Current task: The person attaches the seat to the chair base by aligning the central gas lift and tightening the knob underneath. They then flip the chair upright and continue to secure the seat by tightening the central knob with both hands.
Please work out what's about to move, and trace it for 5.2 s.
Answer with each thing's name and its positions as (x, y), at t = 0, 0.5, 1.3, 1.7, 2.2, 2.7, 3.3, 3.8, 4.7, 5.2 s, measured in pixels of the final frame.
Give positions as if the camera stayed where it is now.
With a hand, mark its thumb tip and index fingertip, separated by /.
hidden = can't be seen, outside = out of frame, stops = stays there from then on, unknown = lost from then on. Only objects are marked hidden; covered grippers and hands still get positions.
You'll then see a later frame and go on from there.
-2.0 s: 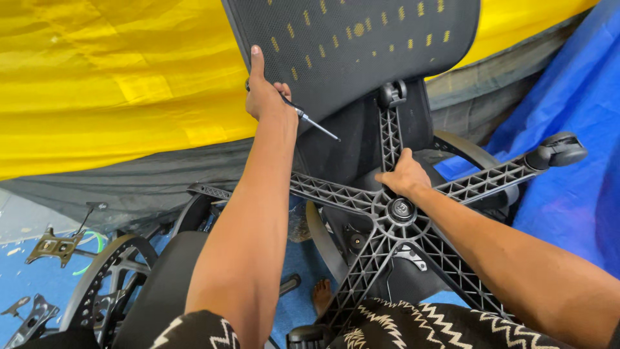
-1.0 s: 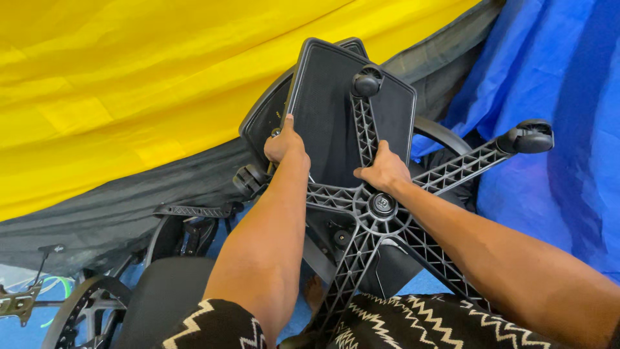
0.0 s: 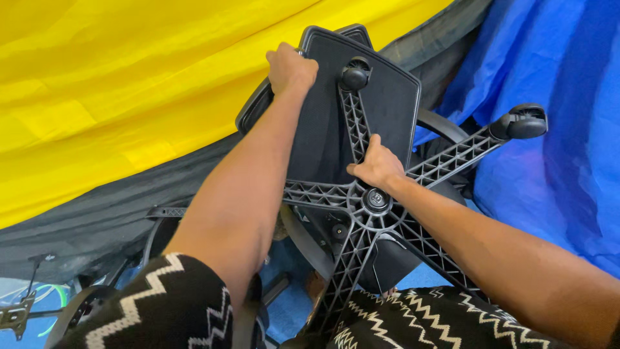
black mesh chair backrest: (349, 114) (345, 111) (341, 111) (343, 118) (341, 118) (341, 118) (329, 84) (316, 109) (319, 112) (324, 115)
black-handled screwdriver: (299, 53) (289, 58) (260, 86) (241, 100) (229, 83) (231, 74) (233, 62) hidden hidden hidden
black five-star chair base with casters: (375, 200) (373, 201) (375, 199) (375, 199) (375, 199) (376, 201) (379, 197) (378, 197) (378, 193) (378, 186)
left hand: (307, 66)/(289, 52) (309, 69)/(288, 68) (275, 97)/(258, 86) (284, 77)/(276, 60) (300, 66)/(293, 45) (304, 73)/(293, 56) (279, 51)/(267, 38) (262, 104)/(255, 94) (261, 113)/(247, 95) (260, 118)/(246, 98)
right hand: (350, 169)/(375, 150) (348, 169)/(372, 148) (347, 168)/(370, 146) (349, 169)/(371, 149) (348, 168)/(371, 148) (350, 169)/(374, 149) (353, 167)/(375, 146) (351, 166)/(374, 143) (348, 166)/(369, 140) (343, 165)/(363, 137)

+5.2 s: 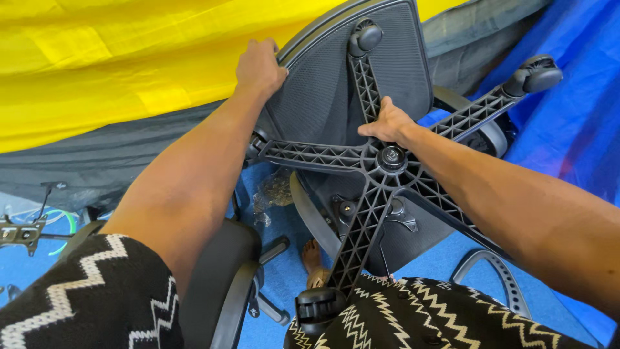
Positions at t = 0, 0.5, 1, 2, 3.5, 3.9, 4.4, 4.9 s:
black-handled screwdriver: hidden (269, 94) (305, 118) (363, 140) (430, 127) (445, 106) (412, 115) (376, 129)
black five-star chair base with casters: (391, 158) (391, 158) (391, 159) (377, 179) (382, 141) (385, 147) (390, 161) (386, 158)
left hand: (285, 71)/(273, 49) (303, 7)/(286, 10) (339, 49)/(323, 36) (370, 99)/(365, 83) (355, 167)/(354, 148) (354, 170)/(353, 155) (358, 166)/(352, 154) (381, 140)/(369, 134)
right hand: (360, 132)/(384, 108) (353, 134)/(378, 108) (351, 122)/(384, 107) (361, 160)/(369, 152) (416, 137)/(435, 121) (436, 108)/(453, 91) (407, 115)/(417, 82) (373, 121)/(375, 103)

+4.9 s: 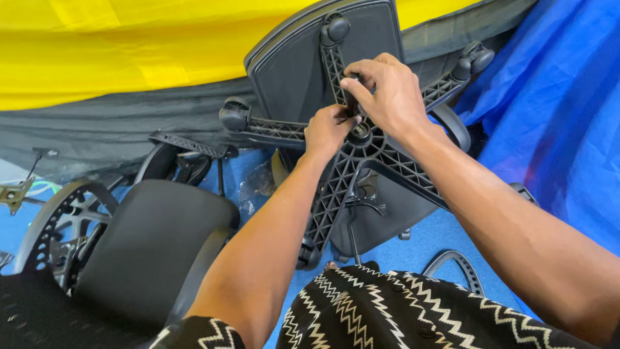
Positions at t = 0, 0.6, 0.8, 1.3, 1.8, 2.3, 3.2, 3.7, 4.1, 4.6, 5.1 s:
right hand: (347, 83)/(350, 70) (365, 79)/(360, 68) (361, 75)/(369, 73) (359, 79)/(367, 79) (363, 96)/(365, 81) (359, 87)/(350, 77) (364, 72)/(347, 59) (349, 84)/(337, 69) (340, 97)/(343, 96) (342, 105)/(338, 94) (349, 93)/(339, 75)

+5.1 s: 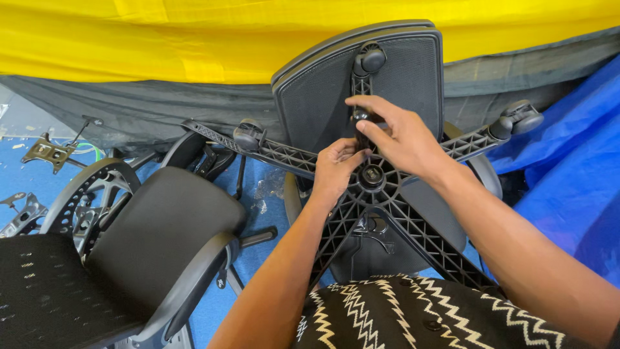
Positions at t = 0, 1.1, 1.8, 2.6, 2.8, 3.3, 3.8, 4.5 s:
black-handled screwdriver: (362, 131) (364, 132) (362, 129) (360, 129) (365, 131) (373, 135) (372, 143) (365, 142)
right hand: (360, 128)/(355, 106) (349, 130)/(356, 126) (350, 133)/(370, 120) (356, 138)/(352, 115) (363, 130)/(352, 112) (368, 140)/(363, 118) (359, 138)/(367, 129) (351, 138)/(360, 134)

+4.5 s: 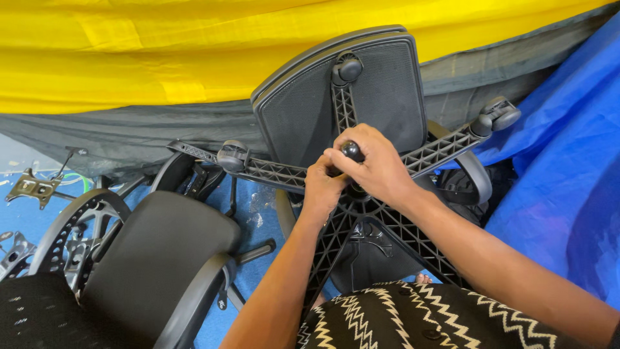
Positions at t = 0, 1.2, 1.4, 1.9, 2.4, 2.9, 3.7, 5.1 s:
black-handled screwdriver: (346, 155) (375, 161) (379, 157) (306, 164) (288, 177) (284, 170) (277, 162) (280, 168)
left hand: (354, 171)/(349, 159) (355, 172)/(354, 163) (344, 168)/(347, 160) (251, 176)/(255, 177) (256, 170)/(259, 171) (266, 167)/(272, 167) (263, 155)/(271, 161) (267, 165)/(273, 166)
right hand: (329, 156)/(338, 150) (379, 161)/(398, 158) (377, 153)/(390, 146) (320, 163)/(317, 158) (303, 192)/(298, 170) (295, 154)/(305, 173) (284, 177)/(284, 153) (285, 170)/(298, 165)

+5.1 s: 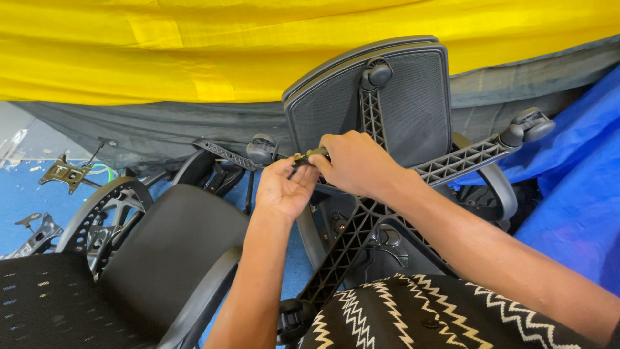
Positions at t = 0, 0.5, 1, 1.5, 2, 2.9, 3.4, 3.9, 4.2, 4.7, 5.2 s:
right hand: (313, 158)/(324, 155) (317, 174)/(321, 159) (315, 177)/(319, 154) (312, 156)/(331, 149) (316, 150)/(336, 163) (321, 166)/(335, 161) (326, 178)/(328, 160) (323, 183)/(332, 167) (322, 169)/(331, 192) (329, 168)/(338, 186) (325, 172)/(332, 178)

